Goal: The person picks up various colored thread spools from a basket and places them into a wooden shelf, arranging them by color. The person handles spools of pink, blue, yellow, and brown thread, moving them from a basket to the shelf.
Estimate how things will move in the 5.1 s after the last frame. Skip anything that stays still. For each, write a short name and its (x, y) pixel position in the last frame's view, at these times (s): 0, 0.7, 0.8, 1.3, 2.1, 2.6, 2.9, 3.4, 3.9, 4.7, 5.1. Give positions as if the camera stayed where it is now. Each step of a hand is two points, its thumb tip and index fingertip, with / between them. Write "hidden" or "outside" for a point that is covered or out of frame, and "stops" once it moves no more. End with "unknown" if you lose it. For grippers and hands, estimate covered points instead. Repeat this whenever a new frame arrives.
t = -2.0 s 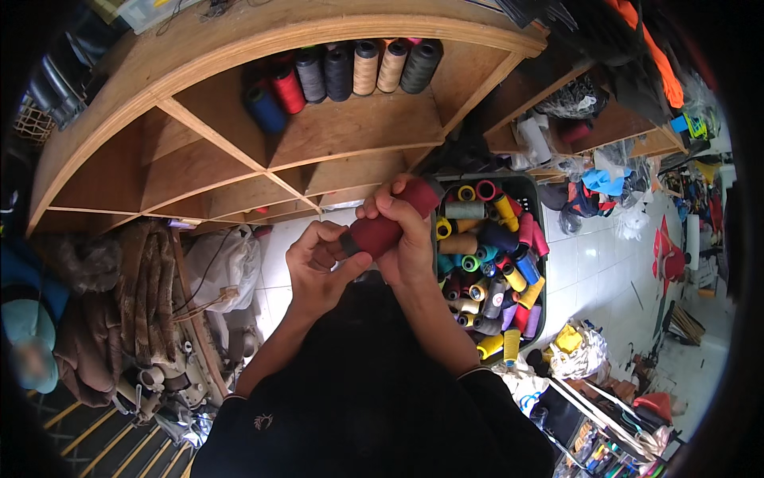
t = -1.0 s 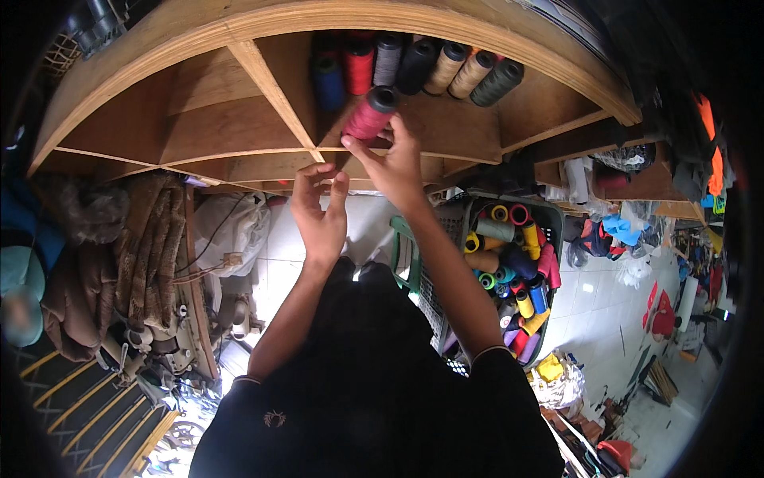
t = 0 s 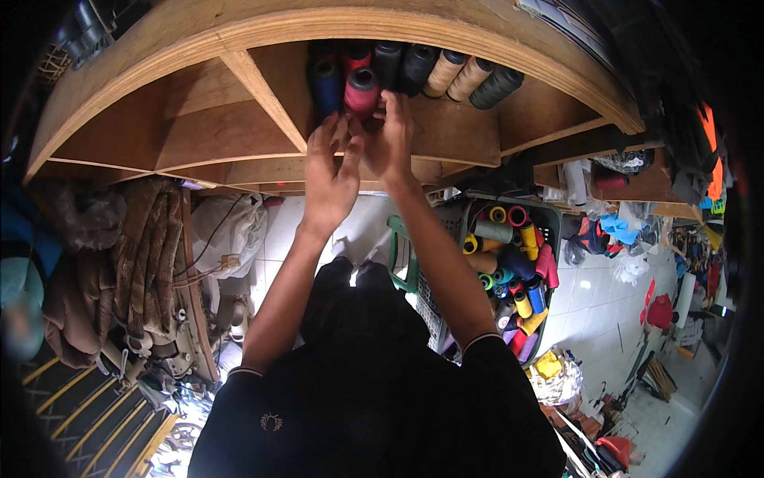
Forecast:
maroon thread spool: (362, 92) (357, 93) (359, 93) (381, 109) (328, 87) stops
blue thread spool: (326, 86) (324, 77) (321, 74) (334, 138) (311, 197) (367, 135) (359, 94) (355, 90) (467, 257) (455, 296) (460, 292)
left hand: (356, 139)/(337, 116) (356, 125)/(325, 84) (344, 124)/(319, 81) (330, 160)/(324, 141) (302, 220)/(302, 207) (363, 150)/(359, 128) (362, 148)/(335, 112) (357, 142)/(337, 112) (341, 228)/(340, 228) (343, 249)/(342, 245) (372, 249)/(370, 246)
right hand: (351, 117)/(375, 91) (347, 118)/(371, 90) (346, 118)/(371, 90) (361, 132)/(383, 107) (326, 112)/(344, 89) (361, 161)/(368, 126) (353, 114)/(373, 89) (347, 112)/(372, 84) (448, 260)/(476, 255) (456, 311)/(461, 299) (455, 310)/(464, 302)

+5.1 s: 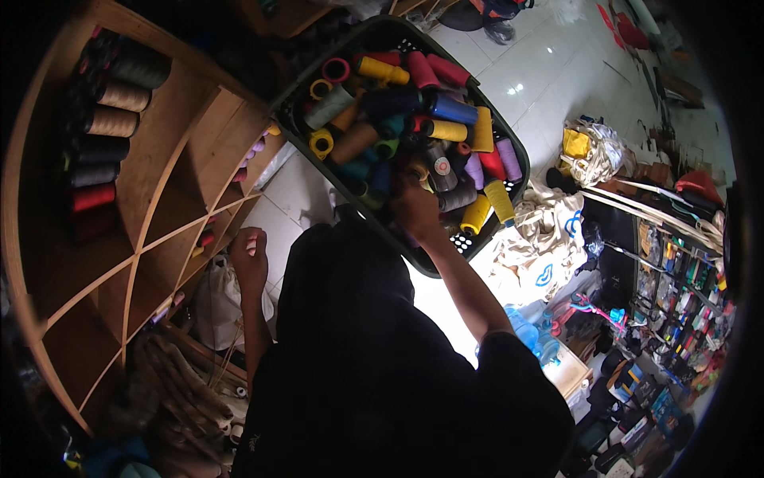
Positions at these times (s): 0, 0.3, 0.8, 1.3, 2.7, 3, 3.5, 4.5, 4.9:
maroon thread spool: hidden hidden (434, 166) (529, 153) (182, 222) (150, 206) (118, 226) (120, 224) (137, 260)
left hand: (261, 234)/(259, 234) (263, 226)/(261, 223) (321, 200)/(315, 184) (302, 210)/(299, 200) (170, 262)/(188, 225) (161, 246)/(158, 236) (138, 266)/(135, 261) (151, 275)/(154, 272) (124, 285)/(126, 250)
right hand: (396, 196)/(398, 181) (391, 192)/(398, 180) (452, 173)/(459, 153) (546, 179)/(554, 158) (178, 251)/(171, 205) (153, 238)/(149, 198) (128, 242)/(116, 208) (136, 240)/(123, 211) (147, 256)/(143, 238)

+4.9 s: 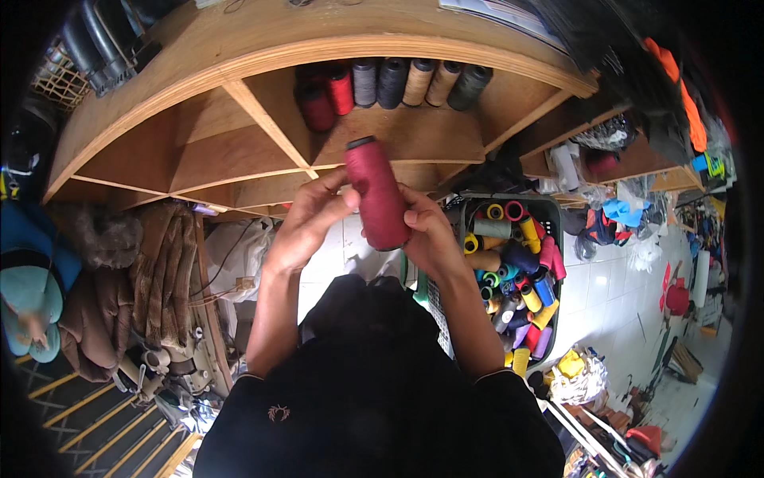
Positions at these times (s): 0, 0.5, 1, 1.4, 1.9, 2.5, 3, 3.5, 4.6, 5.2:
maroon thread spool: (376, 194) (348, 172) (352, 195) (350, 186) (335, 142) (315, 130) (317, 134) (316, 136) (378, 212) (370, 218)
left hand: (356, 194)/(365, 172) (358, 177)/(338, 159) (337, 184)/(350, 170) (327, 177)/(342, 167) (353, 157)/(321, 143) (358, 163)/(311, 145) (352, 167)/(308, 150) (335, 168)/(310, 150) (374, 220)/(384, 176) (325, 215)/(374, 177)
right hand: (406, 209)/(377, 182) (392, 227)/(392, 227) (403, 195)/(395, 199) (381, 202)/(376, 197) (347, 171)/(359, 136) (326, 157)/(337, 128) (333, 157)/(338, 130) (326, 163)/(340, 121) (417, 255)/(430, 247) (405, 216)/(406, 213)

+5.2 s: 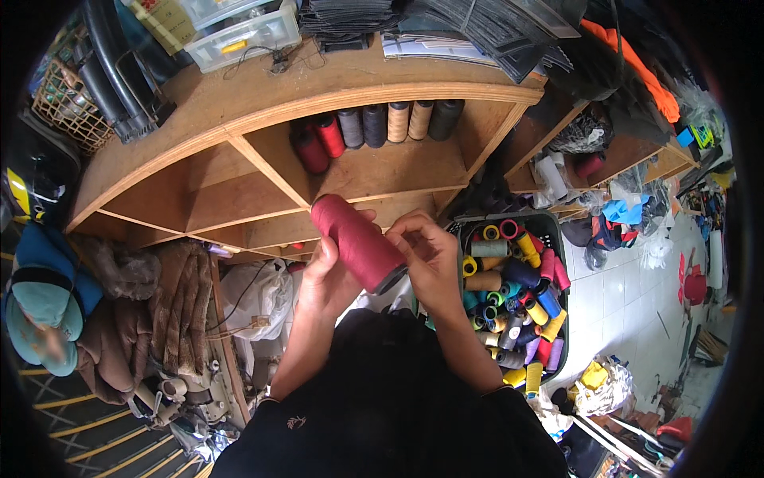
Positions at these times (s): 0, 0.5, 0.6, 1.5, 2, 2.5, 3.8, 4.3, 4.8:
maroon thread spool: (358, 244) (363, 231) (361, 231) (349, 233) (352, 236) (341, 220) (334, 221) (351, 229) (361, 237)
left hand: (317, 242)/(362, 209) (331, 232)/(357, 201) (339, 232)/(359, 202) (319, 227)/(342, 206) (324, 227)/(345, 216) (317, 214)/(326, 198) (334, 225)/(309, 204) (333, 223)/(327, 197) (351, 235)/(353, 198)
right hand: (388, 240)/(390, 237) (387, 249)/(392, 244) (384, 251)/(389, 245) (371, 263)/(376, 250) (383, 254)/(389, 251) (359, 267)/(362, 235) (363, 262)/(371, 245) (373, 261)/(382, 252) (368, 269)/(380, 233)

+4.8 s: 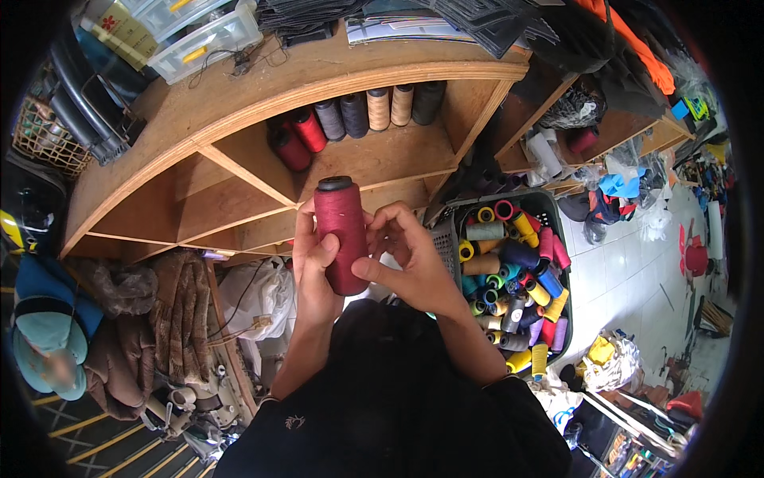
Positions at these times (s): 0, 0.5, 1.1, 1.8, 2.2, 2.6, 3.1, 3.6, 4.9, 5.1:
maroon thread spool: (343, 235) (353, 239) (345, 238) (341, 239) (338, 227) (345, 213) (297, 170) (298, 171) (285, 173) (285, 173)
left hand: (330, 236)/(331, 195) (346, 227)/(335, 196) (368, 251)/(325, 204) (357, 248)/(315, 201) (338, 228)/(315, 199) (349, 229)/(327, 204) (331, 202)/(292, 189) (335, 201)/(293, 189) (319, 194)/(319, 186) (314, 199)/(318, 186)
right hand: (353, 269)/(363, 229) (364, 263)/(364, 228) (370, 251)/(376, 225) (406, 218)/(402, 197) (351, 273)/(355, 216) (347, 244)/(355, 203) (309, 194)/(314, 164) (309, 193)/(313, 163) (329, 189)/(321, 166) (321, 193)/(316, 168)

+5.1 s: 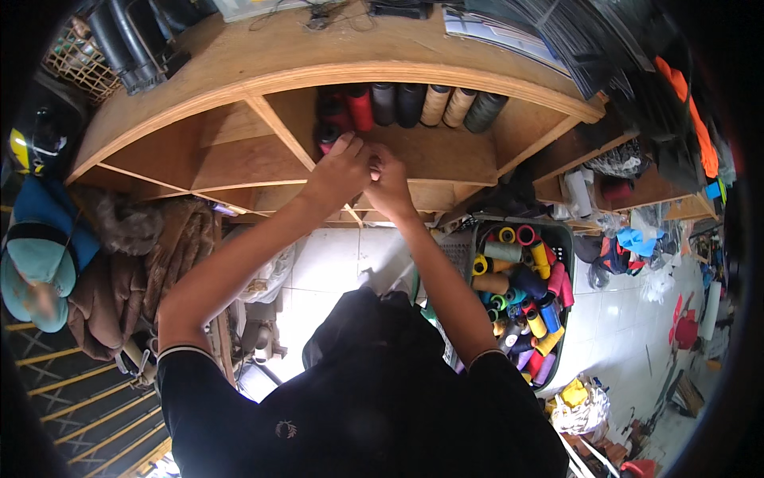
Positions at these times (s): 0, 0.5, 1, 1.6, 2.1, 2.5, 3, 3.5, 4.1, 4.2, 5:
blue thread spool: hidden hidden hidden hidden (494, 320) (500, 336) (495, 334) (473, 326) (465, 292) (460, 290) (481, 318)
left hand: (348, 177)/(355, 165) (409, 274)/(403, 232) (404, 254)/(416, 254) (304, 293)/(300, 292) (338, 285)/(335, 286) (412, 279)/(411, 277) (371, 278)/(367, 279) (354, 284)/(351, 284) (449, 301)/(448, 291) (451, 301)/(449, 290) (404, 287)/(403, 278)
right hand: (356, 172)/(357, 146) (414, 234)/(387, 232) (392, 279)/(416, 247) (480, 311)/(497, 313) (503, 336)/(506, 330) (497, 357)/(501, 344) (495, 354)/(499, 346) (462, 331)/(481, 325) (451, 310)/(469, 289) (446, 308)/(465, 286) (477, 330)/(495, 323)

